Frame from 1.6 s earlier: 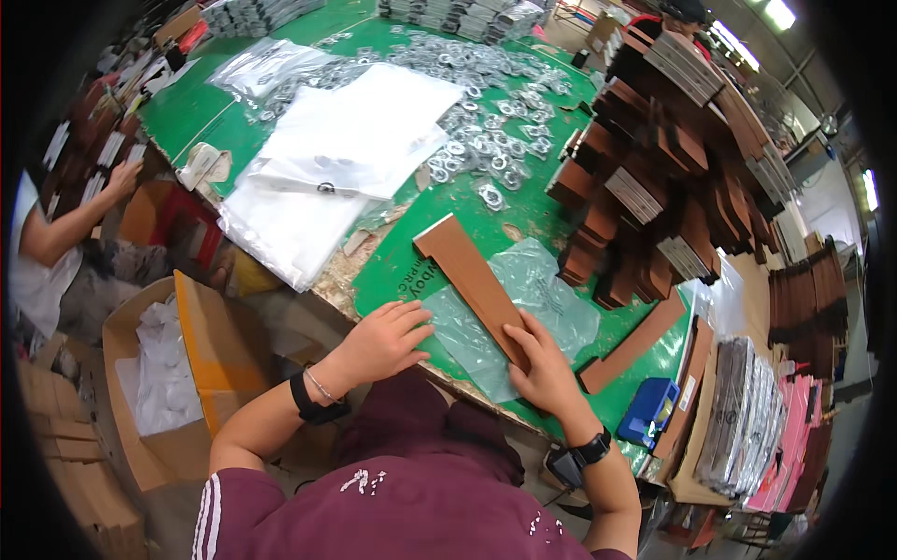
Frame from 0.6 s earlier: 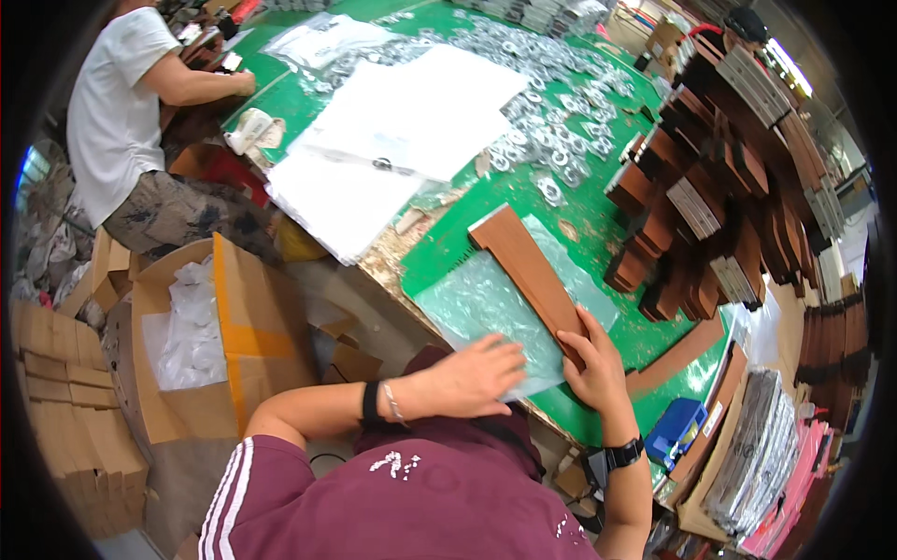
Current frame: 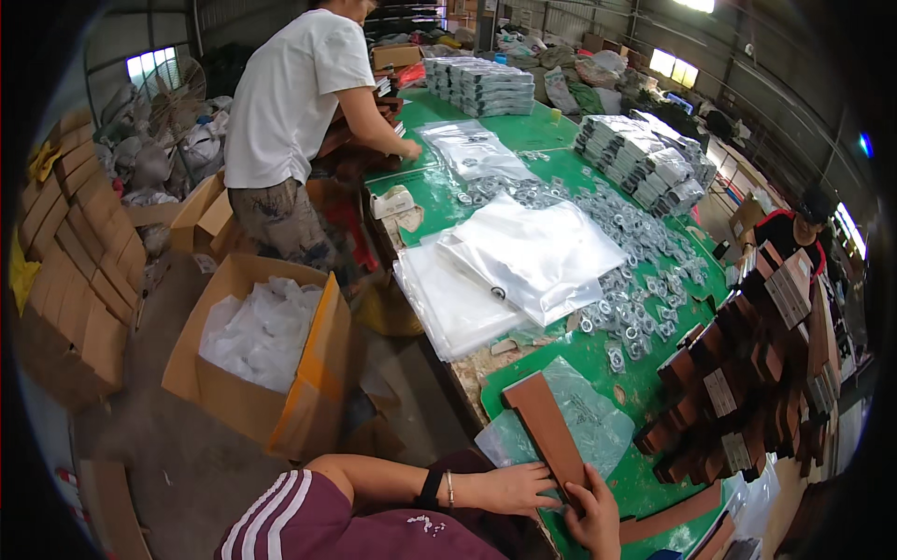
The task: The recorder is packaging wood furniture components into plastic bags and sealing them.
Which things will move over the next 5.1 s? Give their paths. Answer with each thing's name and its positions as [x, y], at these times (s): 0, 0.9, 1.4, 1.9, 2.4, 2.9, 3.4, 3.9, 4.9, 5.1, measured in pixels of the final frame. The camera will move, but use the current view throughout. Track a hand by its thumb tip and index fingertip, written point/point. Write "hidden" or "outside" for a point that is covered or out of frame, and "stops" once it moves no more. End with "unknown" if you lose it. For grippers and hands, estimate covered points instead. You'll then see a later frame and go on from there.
brown wooden furniture leg: [551, 434] [542, 439] [543, 443] [548, 445] [555, 455] [542, 450] [541, 447] [547, 451] [552, 463] [552, 463]
left hand: [532, 515]/[561, 500] [502, 455]/[513, 452] [510, 441]/[516, 436] [507, 427]/[498, 418] [526, 414]/[517, 405] [519, 424]/[518, 403] [496, 434]/[497, 419] [510, 421]/[506, 415] [529, 453]/[556, 435] [543, 486]/[571, 461]
right hand: [573, 503]/[574, 481] [570, 510]/[566, 493] [532, 529]/[553, 497] [564, 512]/[572, 516] [578, 493]/[588, 494] [552, 481]/[584, 463] [559, 480]/[587, 465] [572, 494]/[582, 492] [579, 466]/[588, 469] [588, 466]/[598, 466]

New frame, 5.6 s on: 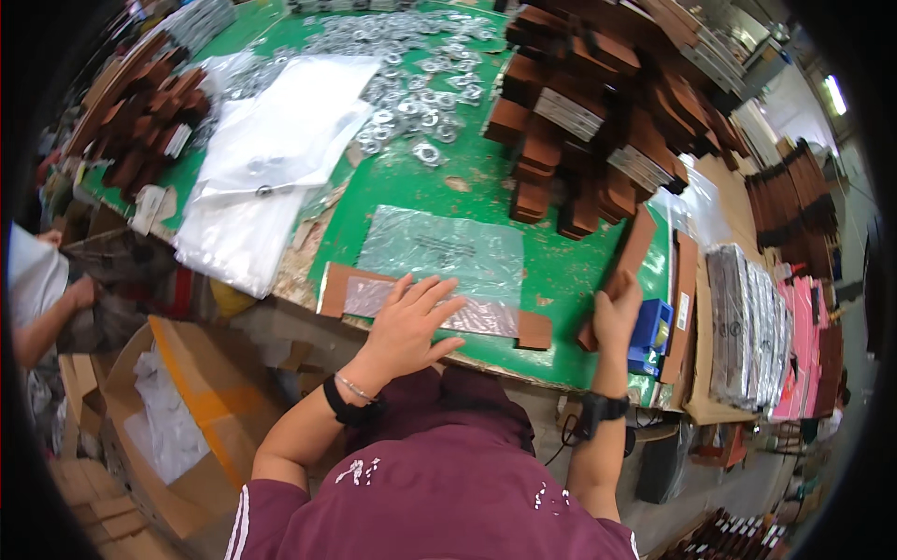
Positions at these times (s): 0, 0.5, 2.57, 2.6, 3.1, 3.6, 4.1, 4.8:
brown wooden furniture leg: [624, 272] [544, 298] [402, 299] [403, 299] [435, 304] stops
small clear printed plastic wrap: [442, 263] [442, 263] [442, 263] [442, 263] [442, 263] [422, 258] [437, 302] [427, 301]
left hand: [458, 340]/[460, 299] [409, 288]/[429, 257] [366, 326]/[339, 282] [366, 326]/[339, 281] [406, 321]/[409, 293] [432, 331]/[434, 296] [416, 318]/[429, 310] [417, 331]/[406, 321]
right hand: [603, 295]/[625, 270] [570, 407]/[563, 386] [481, 336]/[466, 292] [481, 336]/[466, 292] [500, 246]/[505, 208] [460, 238]/[463, 233] [456, 348]/[452, 337] [471, 360]/[474, 350]

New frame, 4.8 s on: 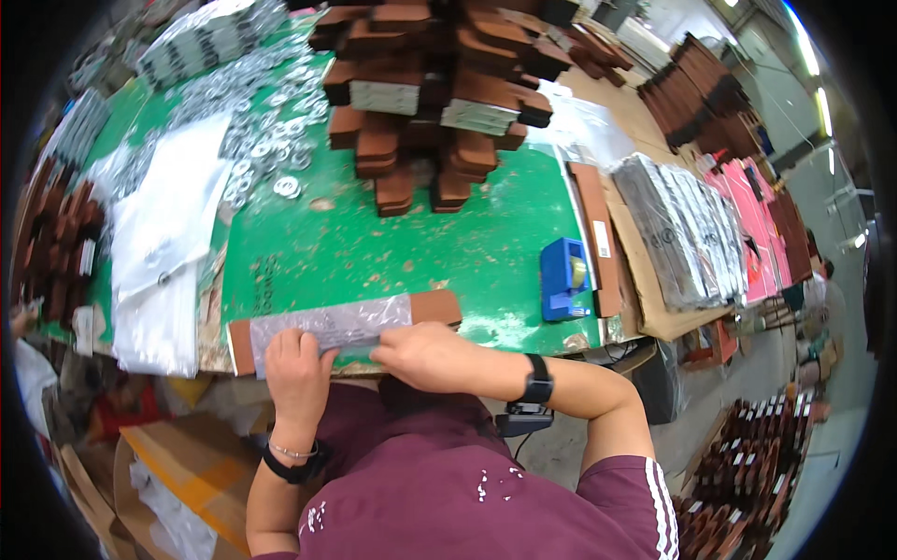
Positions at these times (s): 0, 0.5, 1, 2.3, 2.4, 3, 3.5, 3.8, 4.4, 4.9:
brown wooden furniture leg with white label: [598, 235] [596, 232] [539, 236] [279, 338] [279, 338] [351, 266] [286, 268] stops
small clear printed plastic wrap: [336, 323] [334, 329] [332, 328] [313, 357] [313, 357] [380, 289] [348, 294] stops
left hand: [335, 356]/[318, 350] [330, 353]/[319, 342] [345, 365]/[356, 338] [278, 372]/[231, 335] [278, 372]/[231, 335] [276, 286]/[255, 253] [213, 236]/[200, 231] [207, 242]/[202, 242] [191, 253]/[186, 247] [130, 224]/[129, 222]
right hand: [392, 366]/[391, 355] [591, 251]/[609, 235] [612, 320]/[616, 284] [391, 341]/[352, 289] [392, 340]/[352, 289] [444, 301]/[427, 238] [303, 219]/[294, 178] [309, 200]/[308, 178] [260, 186]/[268, 189] [241, 186]/[248, 183]

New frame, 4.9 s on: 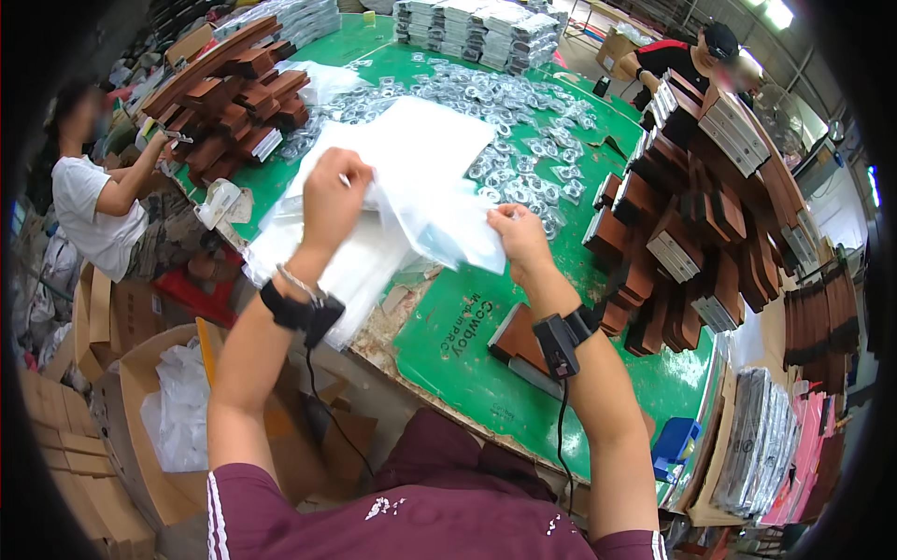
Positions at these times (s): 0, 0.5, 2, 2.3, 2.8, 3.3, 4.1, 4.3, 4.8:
brown wooden furniture leg with white label: [540, 356] [540, 356] [540, 356] [540, 356] [540, 356] [540, 356] [540, 356] [540, 356] [568, 362]
small clear printed plastic wrap: [537, 378] [537, 378] [537, 378] [537, 378] [537, 378] [537, 378] [537, 378] [537, 378] [559, 381]
long clear plastic bag: [428, 203] [399, 175] [388, 314] [417, 301] [410, 306] [398, 324] [430, 247] [450, 287] [438, 314]
left hand: [361, 170]/[363, 169] [322, 134]/[321, 125] [476, 330]/[449, 309] [372, 289]/[370, 288] [390, 303]/[398, 286] [485, 405]/[495, 357] [436, 293]/[441, 265] [408, 340]/[412, 330] [382, 389]/[404, 379]
right hand: [484, 215]/[488, 216] [498, 210]/[510, 217] [474, 307]/[486, 315] [546, 269]/[571, 281] [484, 436]/[486, 424] [451, 325]/[459, 273] [451, 311]/[430, 262] [486, 454]/[467, 421] [584, 382]/[606, 352]

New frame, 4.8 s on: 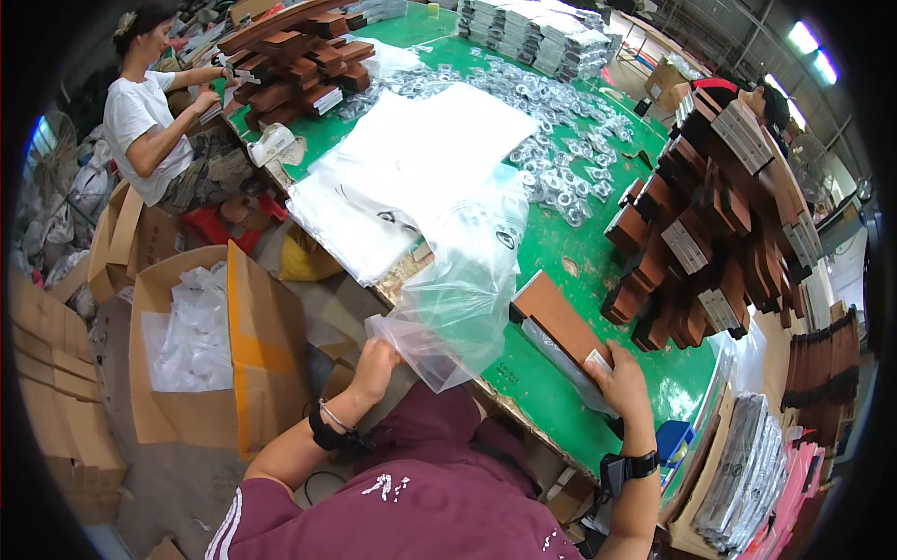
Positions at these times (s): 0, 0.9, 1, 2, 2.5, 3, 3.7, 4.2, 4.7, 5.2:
brown wooden furniture leg with white label: [576, 340] [571, 344] [571, 345] [580, 414] [567, 442] [581, 452] [524, 353] [484, 308] [544, 314] [546, 312]
small clear printed plastic wrap: [563, 364] [561, 366] [561, 369] [611, 396] [551, 476] [568, 515] hidden hidden hidden hidden
long clear plastic bag: [462, 273] [478, 284] [477, 284] [469, 273] [516, 270] [535, 303] [532, 325] [509, 316] [561, 336] [560, 338]
left hand: [395, 335]/[418, 331] [432, 362]/[445, 345] [432, 363]/[446, 347] [432, 318]/[425, 305] [534, 358]/[539, 325] [587, 410]/[615, 395] [572, 475]/[588, 466] [548, 480]/[563, 473] [572, 498]/[580, 490] [563, 504]/[568, 495]
right hand: [588, 364]/[612, 342] [573, 377]/[603, 349] [571, 381]/[600, 350] [576, 465]/[598, 403] [549, 454]/[559, 411] [574, 436]/[563, 409] [513, 334]/[528, 306] [476, 301]/[493, 268] [537, 309]/[554, 289] [522, 311]/[542, 270]

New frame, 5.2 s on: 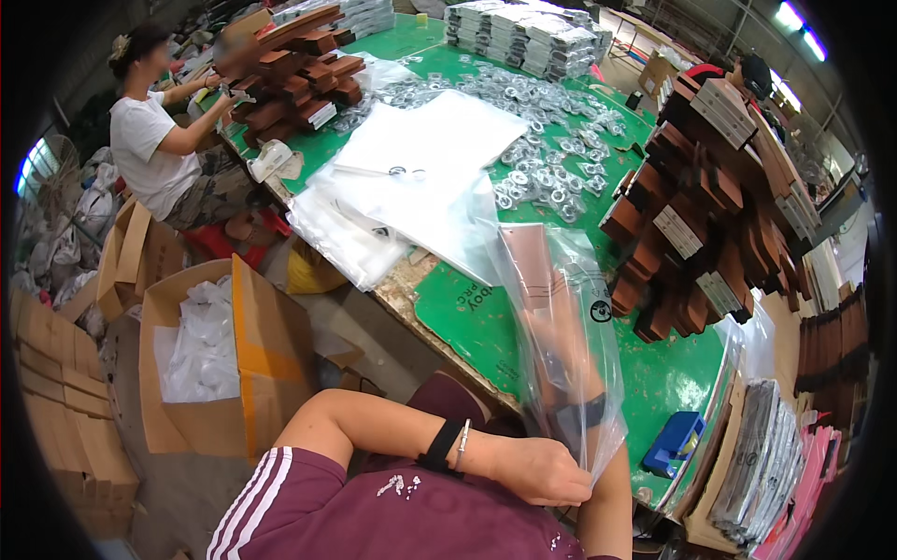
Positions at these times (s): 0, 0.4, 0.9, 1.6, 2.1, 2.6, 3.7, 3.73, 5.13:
brown wooden furniture leg with white label: [542, 308] [549, 311] [550, 314] [551, 317] [553, 326] [547, 322] [571, 296] [568, 298] [539, 313]
small clear printed plastic wrap: hidden hidden hidden hidden hidden hidden [560, 301] [560, 308] [536, 314]
long clear plastic bag: [558, 333] [561, 330] [558, 332] [558, 341] [558, 349] [552, 349] [601, 304] [601, 304] [571, 328]
left hand: [569, 502]/[573, 492] [574, 492]/[582, 482] [577, 486]/[586, 477] [549, 386]/[571, 372] [480, 244]/[493, 223] [480, 225]/[475, 229] [498, 156]/[500, 166] [496, 152]/[500, 164] [508, 228]/[486, 228]
right hand: [520, 309]/[539, 268] [555, 277]/[560, 273] [565, 286]/[571, 280] [549, 327]/[553, 301] [547, 473]/[581, 418] [571, 466]/[577, 447] [698, 462]/[690, 452] [698, 463]/[689, 454] [691, 410]/[665, 394]

